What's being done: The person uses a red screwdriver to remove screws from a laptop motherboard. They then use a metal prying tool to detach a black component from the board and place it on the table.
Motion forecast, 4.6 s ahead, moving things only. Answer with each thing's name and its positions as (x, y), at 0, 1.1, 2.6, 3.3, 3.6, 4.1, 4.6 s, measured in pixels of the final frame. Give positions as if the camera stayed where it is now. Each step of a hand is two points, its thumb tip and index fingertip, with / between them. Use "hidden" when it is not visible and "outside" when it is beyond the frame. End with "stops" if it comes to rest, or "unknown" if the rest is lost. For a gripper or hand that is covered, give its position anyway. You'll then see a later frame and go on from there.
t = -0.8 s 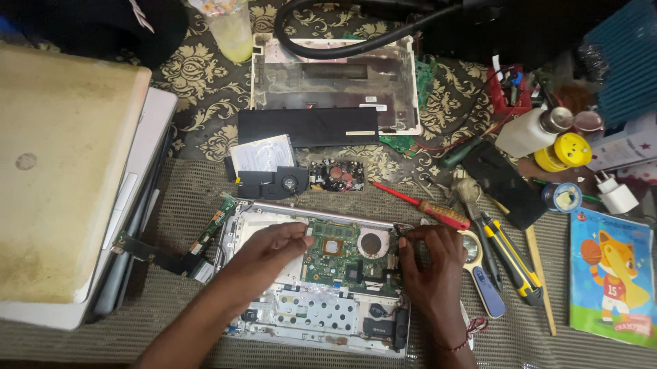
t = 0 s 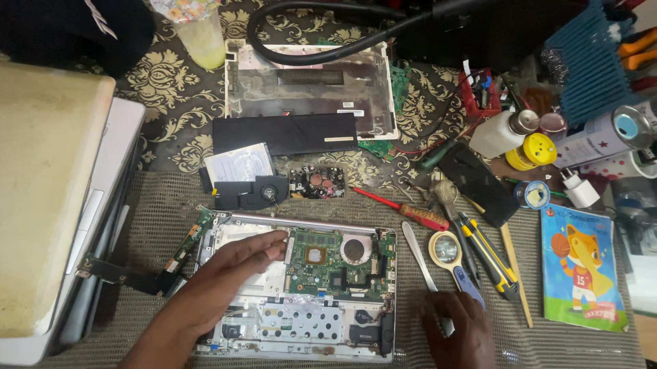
flat metal prying knife: (427, 278) (464, 297) (391, 154) (368, 114) (355, 105) (362, 101) (357, 97)
left hand: (272, 255)/(285, 233) (288, 258)/(289, 227) (332, 256)/(330, 222) (334, 249)/(329, 218) (333, 249)/(328, 218) (334, 259)/(329, 217) (333, 256)/(337, 219)
right hand: (423, 314)/(428, 302) (446, 298)/(440, 286) (418, 173)/(400, 185) (404, 207)/(389, 216) (401, 240)/(393, 246) (405, 179)/(389, 197) (403, 163)/(391, 186)

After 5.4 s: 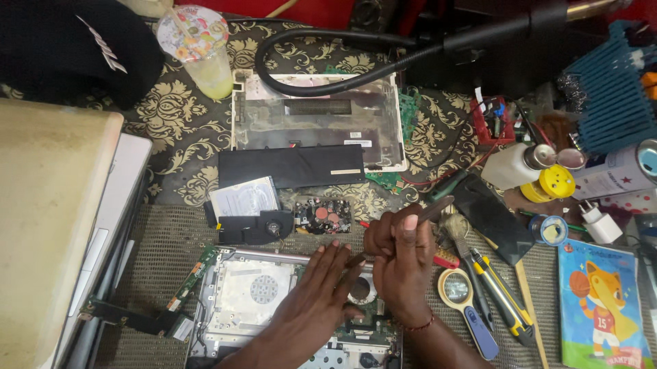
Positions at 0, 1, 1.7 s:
flat metal prying knife: (404, 231) (402, 246) (451, 226)
left hand: (365, 315)/(360, 263) (362, 316)/(360, 267) (359, 315)/(372, 276)
right hand: (408, 218)/(397, 239) (409, 237)/(390, 250) (487, 205)/(470, 206)

